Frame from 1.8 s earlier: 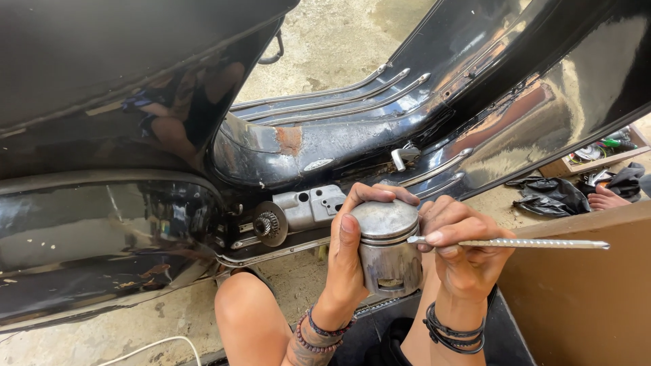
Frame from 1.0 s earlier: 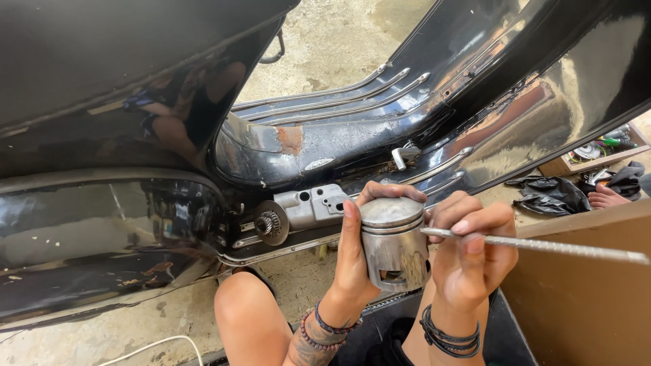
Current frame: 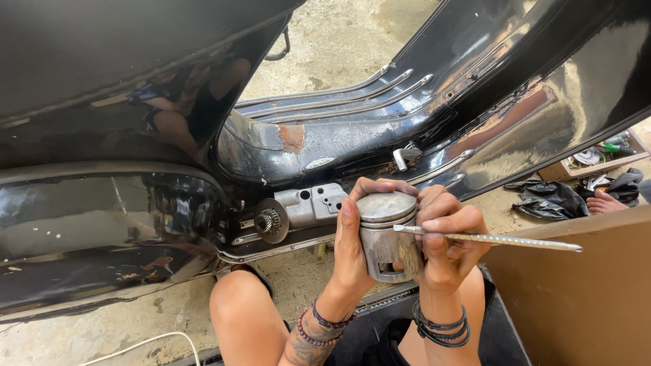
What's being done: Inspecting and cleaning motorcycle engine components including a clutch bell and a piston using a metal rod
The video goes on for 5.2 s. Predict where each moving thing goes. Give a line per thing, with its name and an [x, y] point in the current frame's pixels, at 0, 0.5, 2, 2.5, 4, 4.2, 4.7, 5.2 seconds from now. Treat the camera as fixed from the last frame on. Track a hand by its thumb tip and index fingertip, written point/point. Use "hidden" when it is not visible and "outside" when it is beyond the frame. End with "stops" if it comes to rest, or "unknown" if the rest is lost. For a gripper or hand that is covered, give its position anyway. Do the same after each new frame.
silver metal piston: [390, 237] [394, 237] [394, 244] [398, 252] [395, 245] [398, 249] [402, 254] [422, 245]
ribbed metal rod: [488, 239] [507, 288] [534, 297] [534, 266] [491, 299] [533, 299] [535, 306] [577, 317]
left hand: [339, 197]/[389, 194] [351, 214]/[387, 197] [359, 253]/[389, 217] [370, 228]/[399, 210] [373, 227]/[386, 204] [376, 230]/[393, 210] [387, 239]/[400, 214] [413, 243]/[409, 205]
right hand: [433, 238]/[430, 232] [440, 244]/[449, 237] [460, 276]/[451, 268] [466, 244]/[456, 241] [451, 257]/[450, 248] [468, 266]/[460, 251] [466, 270]/[456, 259] [477, 263]/[465, 248]

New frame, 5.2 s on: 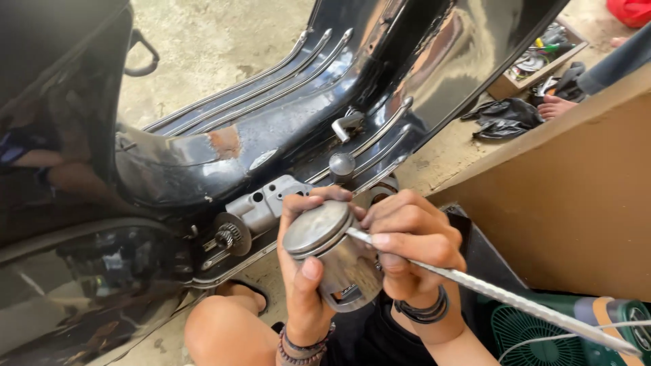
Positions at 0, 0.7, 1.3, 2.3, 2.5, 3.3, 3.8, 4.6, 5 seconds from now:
silver metal piston: [334, 255] [339, 282] [314, 284] [321, 279] [316, 272] [315, 278] [315, 276] [308, 280] [317, 276]
ribbed metal rod: [492, 292] [495, 275] [423, 326] [434, 315] [429, 313] [443, 304] [449, 282] [445, 294] [448, 284]
left hand: [312, 263]/[319, 211] [326, 289]/[335, 233] [292, 298]/[302, 242] [298, 282]/[309, 235] [295, 271]/[301, 230] [283, 279]/[301, 233] [286, 276]/[300, 234] [284, 287]/[296, 241] [292, 277]/[303, 235]
right hand: [388, 261]/[380, 242] [423, 276]/[402, 264] [384, 315]/[373, 290] [376, 299]/[369, 280] [362, 284]/[355, 266] [369, 292]/[363, 272] [364, 275]/[356, 264] [367, 290]/[356, 275] [373, 274]/[363, 265]

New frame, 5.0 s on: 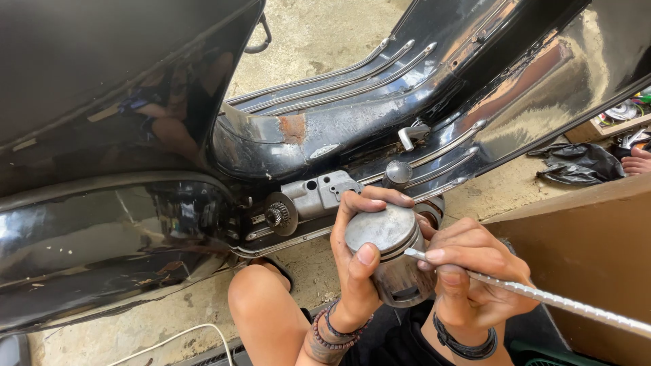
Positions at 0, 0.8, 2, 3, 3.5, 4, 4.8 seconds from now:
silver metal piston: [392, 254] [390, 263] [381, 260] [371, 268] [373, 261] [335, 297] [333, 303]
ribbed metal rod: [529, 292] [523, 304] [561, 255] [538, 289] [556, 288] [520, 280] [515, 258]
left hand: [373, 248]/[379, 215] [366, 252]/[387, 221] [358, 257]/[396, 194] [359, 308]/[367, 248] [339, 288]/[349, 238] [308, 350]/[308, 280] [324, 361]/[309, 297]
right hand: [448, 265]/[432, 257] [453, 289]/[437, 269] [513, 249]/[497, 234] [458, 291]/[453, 286] [484, 293]/[481, 288] [459, 277]/[444, 272] [438, 269]/[438, 279]

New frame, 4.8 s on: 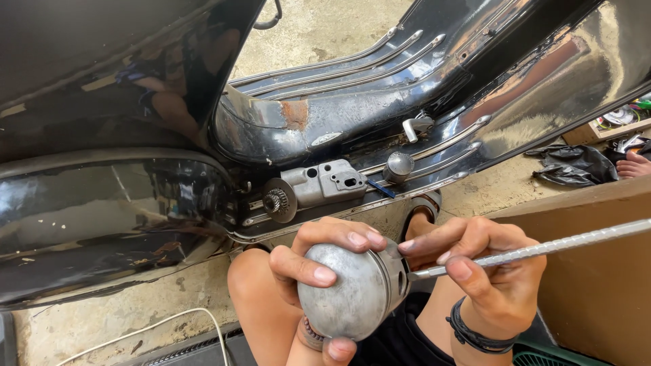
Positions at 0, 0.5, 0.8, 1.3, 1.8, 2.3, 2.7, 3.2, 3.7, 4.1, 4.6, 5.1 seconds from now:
silver metal piston: [353, 288] [357, 268] [365, 263] [385, 259] [392, 262] [386, 264] [375, 199] [410, 189] [409, 200] [405, 214] [398, 215] [413, 249]
ribbed metal rod: [533, 250] [540, 247] [543, 256] [526, 305] [532, 316] [536, 300] [544, 291] [543, 278] [548, 283] [533, 302] [511, 308] [562, 309]
left hand: [345, 345]/[327, 281] [337, 317]/[330, 254] [322, 278]/[346, 232] [365, 275]/[392, 207] [388, 271]/[410, 209] [357, 248]/[422, 183] [322, 178]/[383, 155] [394, 213]/[406, 170] [375, 207]/[402, 157] [377, 241]/[411, 161] [378, 252]/[403, 159] [422, 266]/[407, 214]
right hand: [453, 259]/[450, 269] [467, 260]/[459, 270] [498, 260]/[473, 247] [467, 296]/[454, 268] [472, 304]/[460, 275] [468, 267]/[462, 251] [505, 272]/[507, 248] [474, 250]/[470, 222] [501, 252]/[491, 222] [472, 265]/[482, 250] [454, 269]/[466, 259] [521, 283]/[523, 261]

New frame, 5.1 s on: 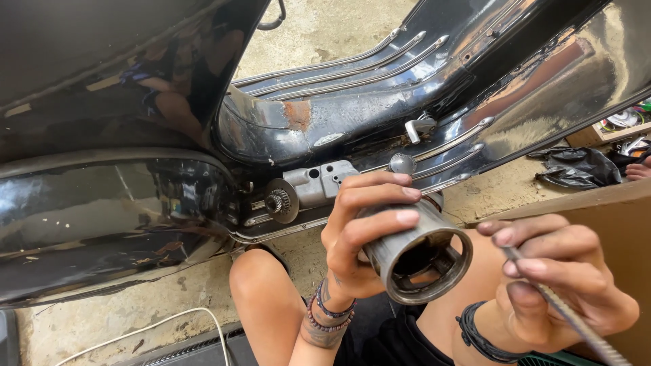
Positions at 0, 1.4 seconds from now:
silver metal piston: [415, 248] [397, 220]
ribbed metal rod: [565, 310] [454, 310]
left hand: [424, 265]/[410, 213] [405, 244]/[395, 193]
right hand: [523, 284]/[526, 262] [421, 289]/[424, 283]

